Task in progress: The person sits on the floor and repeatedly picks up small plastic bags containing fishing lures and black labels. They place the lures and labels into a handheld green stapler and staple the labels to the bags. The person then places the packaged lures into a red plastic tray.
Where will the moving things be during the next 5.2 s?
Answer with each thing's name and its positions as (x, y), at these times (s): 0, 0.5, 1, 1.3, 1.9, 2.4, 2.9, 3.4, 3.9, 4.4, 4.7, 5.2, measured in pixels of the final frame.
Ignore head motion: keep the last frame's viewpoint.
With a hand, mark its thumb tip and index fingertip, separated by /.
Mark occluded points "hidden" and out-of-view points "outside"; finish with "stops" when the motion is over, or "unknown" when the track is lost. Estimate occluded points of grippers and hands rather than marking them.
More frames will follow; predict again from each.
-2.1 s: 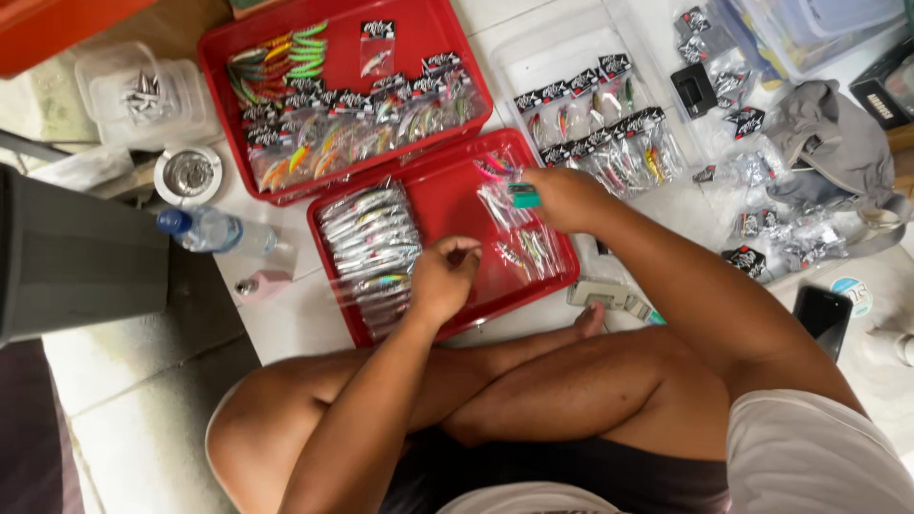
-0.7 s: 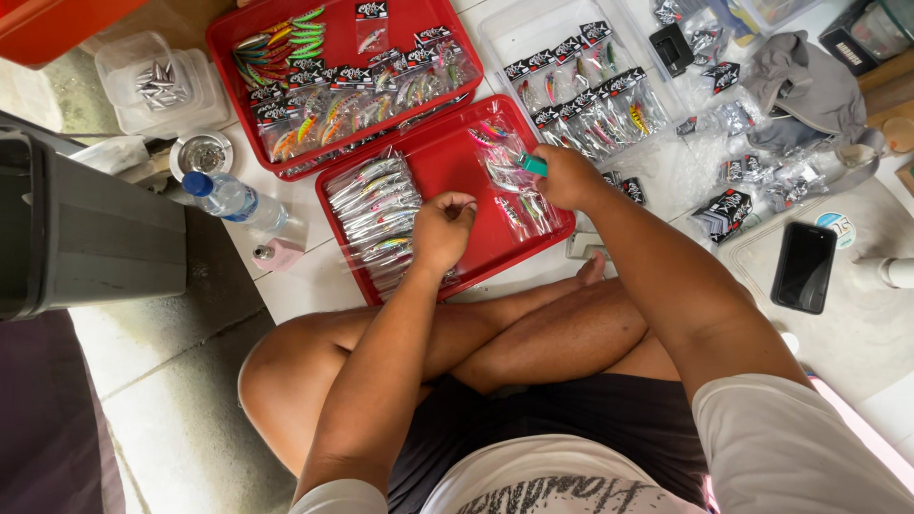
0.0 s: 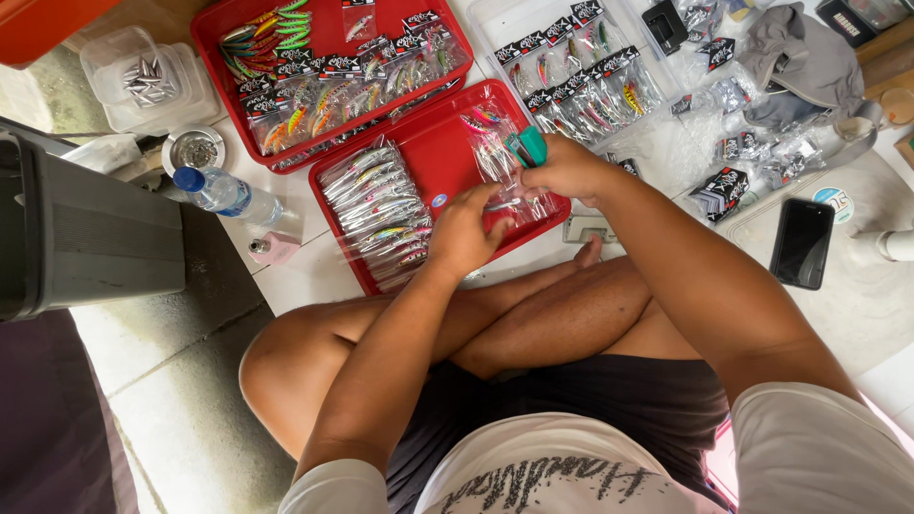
green handheld stapler: (528, 147) (617, 146) (627, 137) (611, 123) (560, 151) (551, 154) (526, 163) (512, 167) stops
clear bag with silver lure: (508, 200) (466, 179) (456, 180) (462, 181) (468, 195) (471, 198) (478, 208) (483, 212) (468, 212) stops
black printed label: hidden (597, 174) (601, 172) (575, 136) (519, 160) (505, 159) (485, 172) (480, 184) (457, 176) stops
left hand: (505, 221)/(500, 187) (476, 191)/(466, 180) (463, 191)/(454, 180) (468, 192)/(455, 172) (475, 191)/(468, 185) (473, 192)/(473, 185) (482, 193)/(482, 191) (486, 190)/(480, 181) (455, 182)/(457, 183) (455, 180)/(455, 180) stops
right hand: (522, 182)/(514, 169) (599, 169)/(622, 154) (615, 169)/(635, 150) (581, 142)/(597, 128) (523, 167)/(541, 156) (514, 162)/(531, 156) (494, 178)/(512, 169) (494, 179)/(507, 164) (475, 192)/(491, 179) stops

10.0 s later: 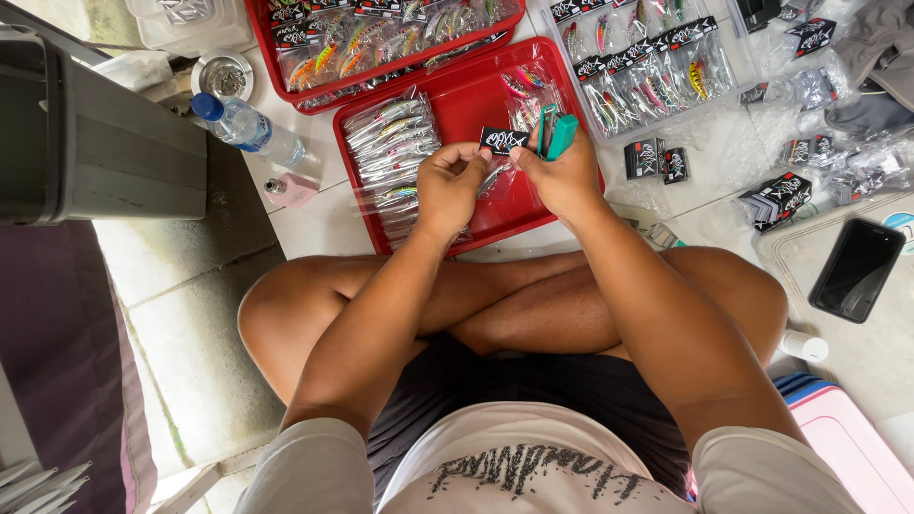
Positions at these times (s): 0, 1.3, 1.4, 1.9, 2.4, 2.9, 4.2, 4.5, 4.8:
green handheld stapler: (557, 134) (510, 192) (510, 191) (514, 182) (533, 139) (682, 1) (558, 177) (564, 160) (564, 167)
clear bag with silver lure: (494, 177) hidden hidden (475, 193) (486, 157) (660, 14) hidden hidden hidden
black printed label: (504, 141) (498, 181) (496, 181) (484, 175) (463, 126) outside hidden hidden hidden
clear bag with pink and green lure: hidden hidden hidden hidden hidden (554, 176) (554, 176) (555, 180) (530, 197)
left hand: (492, 152)/(494, 151) (484, 189)/(485, 181) (484, 192)/(485, 178) (473, 192)/(477, 180) (463, 142)/(460, 134) (472, 142)/(476, 134) (480, 159)/(482, 155) (484, 168)/(485, 164) (526, 210)/(542, 173)
right hand: (519, 148)/(536, 143) (503, 210)/(513, 184) (503, 210)/(514, 186) (501, 205)/(509, 161) (499, 167)/(515, 152) (670, 20)/(679, 14) (569, 182)/(569, 160) (575, 184)/(574, 157) (543, 219)/(549, 192)

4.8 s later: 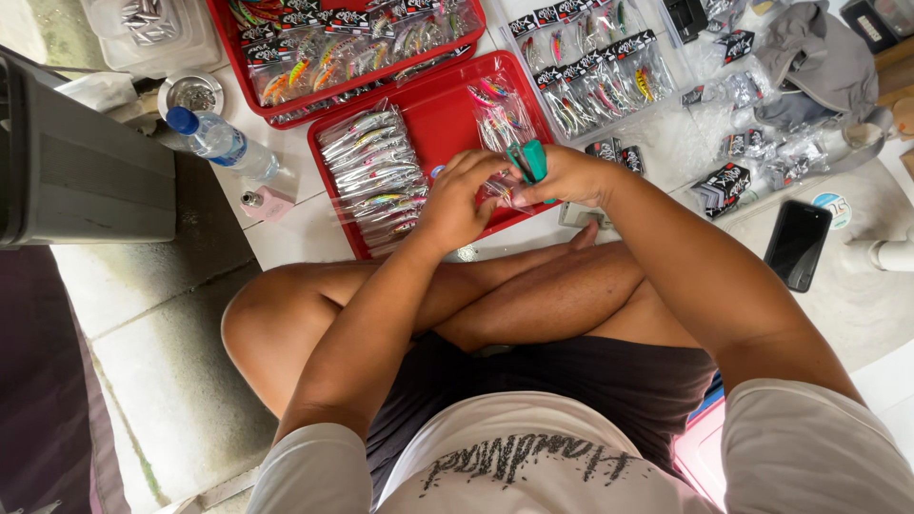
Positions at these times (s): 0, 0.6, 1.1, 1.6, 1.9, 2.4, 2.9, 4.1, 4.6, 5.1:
green handheld stapler: (530, 161) (530, 141) (651, 115) (627, 128) (629, 104) (538, 131) (513, 143) (514, 149) (516, 148) (525, 143)
clear bag with pink and green lure: (501, 188) (500, 179) (467, 166) (461, 163) (460, 163) (475, 175) (481, 192) (464, 181) stops
black printed label: (603, 151) (603, 151) (603, 151) (603, 151) (605, 144) (494, 139) (481, 158) (460, 144) (462, 145) (473, 148)
left hand: (498, 202)/(511, 166) (504, 189)/(496, 170) (479, 167)/(477, 152) (471, 159)/(470, 148) (471, 158)/(466, 146) (493, 169)/(487, 158) (496, 172)/(489, 160) (461, 145)/(463, 149) (462, 145)/(463, 150) (478, 158)/(469, 153)
right hand: (514, 211)/(518, 186) (502, 175)/(518, 154) (637, 130)/(637, 127) (615, 149)/(634, 137) (607, 130)/(630, 119) (494, 144)/(519, 134) (488, 159)/(502, 146) (481, 163)/(499, 154) (478, 163)/(499, 153) (489, 154)/(507, 148)

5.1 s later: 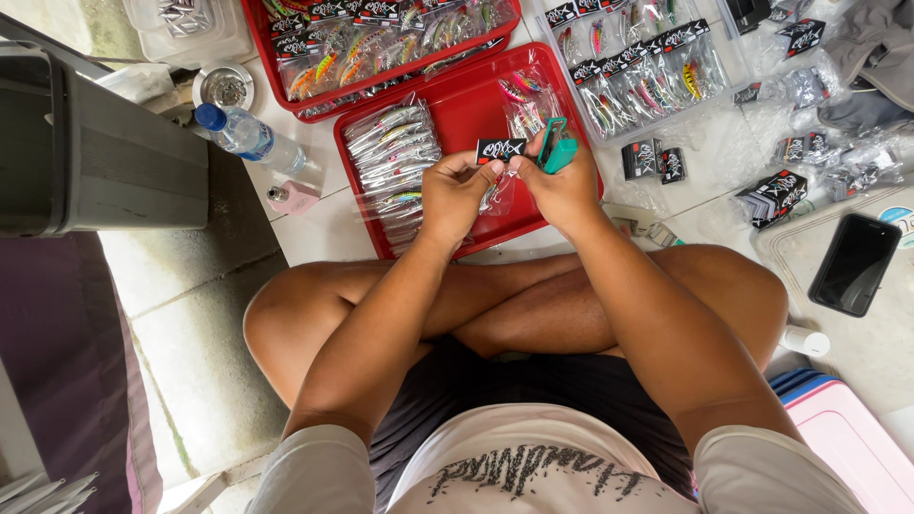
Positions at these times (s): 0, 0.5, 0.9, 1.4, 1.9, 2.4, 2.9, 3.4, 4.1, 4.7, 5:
green handheld stapler: (557, 147) (563, 142) (562, 142) (557, 142) (551, 147) (550, 147) (557, 144) (530, 157) (510, 201) (509, 198) (506, 193)
black printed label: (501, 150) (507, 145) (508, 146) (503, 151) (496, 146) (495, 147) (499, 150) (493, 155) (495, 189) stops
left hand: (506, 161)/(497, 156) (501, 158)/(497, 157) (501, 159)/(494, 158) (496, 159)/(495, 158) (492, 151)/(491, 151) (489, 153)/(490, 152) (490, 159)/(491, 157) (483, 162)/(484, 164) (483, 195)/(482, 192) (486, 221)/(480, 200) (483, 210)/(478, 200)
right hand: (518, 157)/(537, 151) (525, 152)/(544, 147) (525, 152)/(544, 145) (521, 156)/(540, 148) (510, 165)/(531, 154) (511, 165)/(533, 154) (517, 160)/(539, 151) (504, 175)/(524, 156) (504, 219)/(510, 193) (503, 218)/(510, 192) (499, 211)/(505, 187)

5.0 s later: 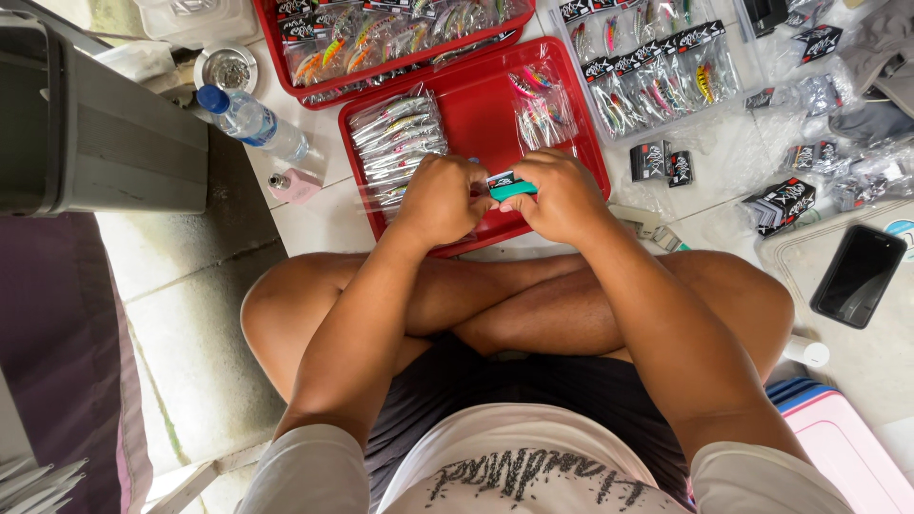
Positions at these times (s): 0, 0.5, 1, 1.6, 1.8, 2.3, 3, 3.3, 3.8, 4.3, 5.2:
green handheld stapler: (513, 188) (544, 156) (653, 32) outside (613, 2) (547, 181) (562, 153) (607, 107) (663, 137) (686, 106) (569, 132)
clear bag with pink and green lure: hidden (484, 174) (596, 46) (588, 33) stops
black printed label: (500, 178) (486, 134) outside outside (576, 6) stops
clear bag with dark green lure: hidden hidden (558, 169) (558, 169) (558, 169) (558, 169) (537, 169) (508, 165) (471, 144) (486, 158) (502, 182)
black printed label: (648, 160) (648, 160) (648, 160) (648, 160) (648, 160) (648, 160) (648, 160) (648, 160) (648, 160) (657, 138) (526, 144)
left hand: (489, 205)/(484, 195) (491, 148)/(486, 137) (466, 125)/(475, 117) (487, 146)/(497, 138) (476, 141)/(486, 130) (469, 141)/(477, 130) (520, 195)/(527, 149) (517, 180)/(516, 158) (494, 164)/(485, 133) (488, 160)/(486, 148) (518, 167)/(517, 159)
right hand: (505, 206)/(512, 182) (511, 176)/(527, 160) (611, 54)/(618, 41) (598, 20)/(615, 3) (607, 21)/(619, 5) (559, 205)/(555, 169) (571, 180)/(569, 159) (585, 136)/(588, 130) (652, 159)/(673, 151) (656, 131)/(683, 120) (526, 154)/(552, 139)

